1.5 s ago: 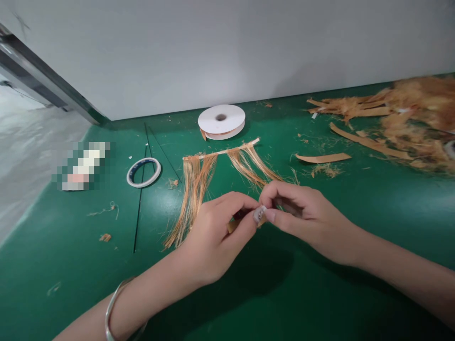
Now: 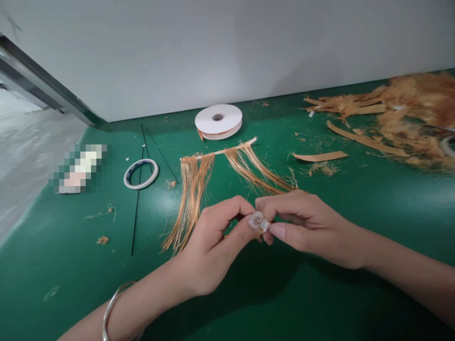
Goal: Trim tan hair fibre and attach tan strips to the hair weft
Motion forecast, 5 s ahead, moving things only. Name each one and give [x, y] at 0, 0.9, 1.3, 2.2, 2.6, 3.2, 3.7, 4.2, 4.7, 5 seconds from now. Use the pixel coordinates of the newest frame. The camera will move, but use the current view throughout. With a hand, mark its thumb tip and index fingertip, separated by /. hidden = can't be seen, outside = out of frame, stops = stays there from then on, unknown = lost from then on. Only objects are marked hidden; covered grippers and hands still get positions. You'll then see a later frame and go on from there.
tan ribbon strip: [259, 233] [229, 235] [226, 237] [237, 236] [234, 236] [235, 239] [236, 238] [258, 227] [262, 223] [268, 193]
small white tape backing: [264, 225] [263, 226] [261, 222] hidden hidden hidden hidden [245, 207] [209, 172] [209, 172]
left hand: [264, 218]/[265, 237] [265, 219]/[266, 238] [254, 215]/[250, 207] [255, 224]/[255, 243] [257, 226]/[257, 243] [258, 228]/[258, 247] [259, 227]/[257, 244] [243, 208]/[238, 229] [187, 173]/[190, 174] [265, 211]/[269, 207]
right hand: [271, 227]/[274, 243] [270, 226]/[276, 245] [268, 221]/[273, 238] [267, 223]/[279, 239] [269, 223]/[280, 239] [272, 227]/[285, 242] [269, 224]/[285, 241] [275, 210]/[288, 230] [282, 183]/[292, 202] [275, 188]/[281, 215]

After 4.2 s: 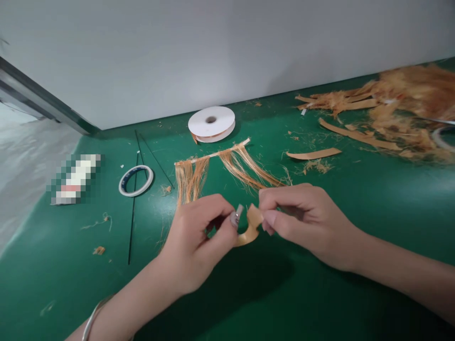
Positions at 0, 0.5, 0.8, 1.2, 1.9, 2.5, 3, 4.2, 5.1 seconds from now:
tan ribbon strip: [249, 233] [254, 230] [257, 199] [241, 224] [228, 189] [221, 182] [220, 182] [223, 184] [224, 193]
tan hair weft: [203, 170] [203, 170] [203, 170] [203, 170] [203, 170] [203, 170] [203, 170] [203, 170] [195, 175]
small white tape backing: [240, 210] [204, 177] stops
left hand: [234, 214]/[230, 236] [179, 179]/[183, 180] [254, 216]/[259, 212] [248, 195]/[259, 212] [231, 194]/[230, 193] [221, 188]/[212, 182] [221, 187]/[212, 181] [228, 194]/[220, 187] [217, 221]/[225, 220]
right hand: [266, 215]/[279, 235] [271, 187]/[281, 207] [263, 193]/[270, 220] [273, 170]/[273, 190] [219, 162]/[223, 167] [217, 162]/[222, 166] [218, 154]/[221, 157] [217, 156]/[214, 156] [239, 161]/[238, 165]

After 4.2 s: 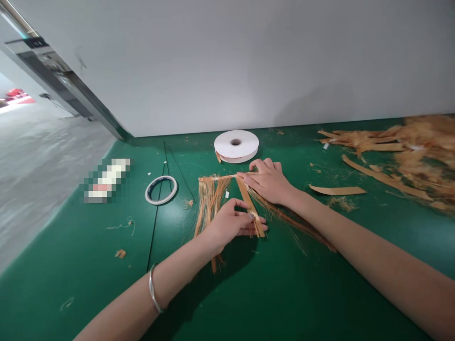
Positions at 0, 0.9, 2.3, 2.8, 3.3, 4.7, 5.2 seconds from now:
tan ribbon strip: [250, 206] [259, 218] [254, 220] [255, 221] [256, 221] [259, 217] [259, 218]
left hand: [255, 216]/[248, 208] [252, 246]/[257, 245] [238, 224]/[255, 208] [238, 224]/[253, 204] stops
right hand: [245, 177]/[239, 174] [271, 187]/[268, 190] [280, 228]/[283, 238] [319, 263]/[322, 273] [413, 194]/[344, 200] outside/[390, 154] [351, 174]/[364, 166]

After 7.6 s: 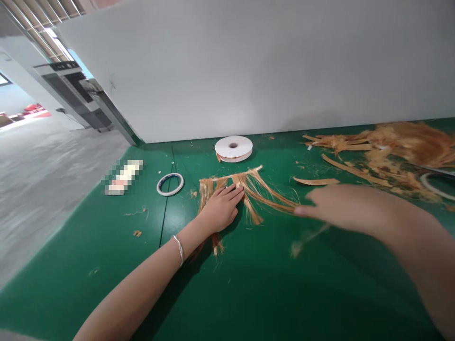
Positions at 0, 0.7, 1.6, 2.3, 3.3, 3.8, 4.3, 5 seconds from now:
tan ribbon strip: [248, 204] [248, 203] [249, 203] [249, 203] [247, 202] [247, 202] [244, 202] [259, 203]
tan hair weft: [221, 182] [221, 181] [222, 180] [222, 180] [222, 181] [221, 180] [221, 180] [245, 177]
left hand: [234, 207]/[245, 192] [234, 205]/[243, 186] [234, 205]/[243, 186] [234, 204]/[243, 186] [234, 205]/[242, 186] [234, 205]/[243, 186] [233, 204]/[243, 186] [235, 198]/[248, 173]
right hand: [286, 201]/[297, 200] [312, 153]/[314, 125] [277, 198]/[278, 179] [282, 171]/[284, 137] unknown

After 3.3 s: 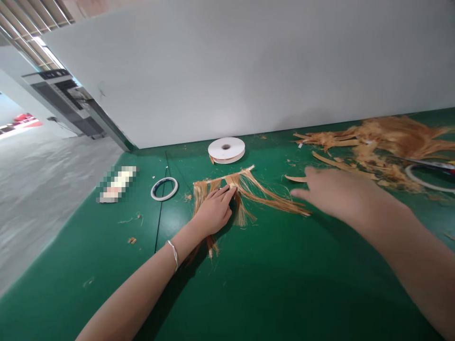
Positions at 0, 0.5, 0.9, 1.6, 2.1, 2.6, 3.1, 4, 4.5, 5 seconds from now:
tan ribbon strip: [239, 205] [239, 204] [236, 205] [251, 204] [247, 198] [240, 191] stops
tan hair weft: [215, 184] [215, 184] [215, 183] [237, 180] [235, 177] [225, 173] stops
left hand: [228, 207]/[236, 188] [228, 207]/[236, 188] [227, 207]/[236, 188] [229, 201]/[240, 174] [228, 192]/[235, 176] [227, 188]/[225, 171] stops

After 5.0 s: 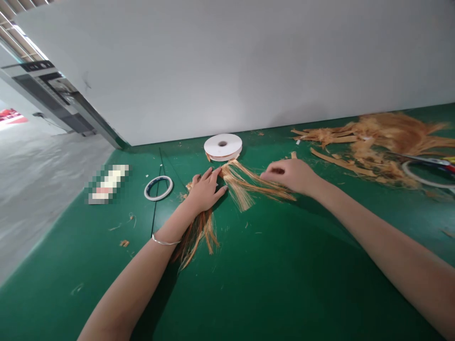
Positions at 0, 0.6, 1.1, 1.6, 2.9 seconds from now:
right hand: [261, 172]/[271, 182] [301, 139]/[294, 163] [281, 155]/[282, 157] [287, 145]/[271, 145] [274, 174]/[277, 152]

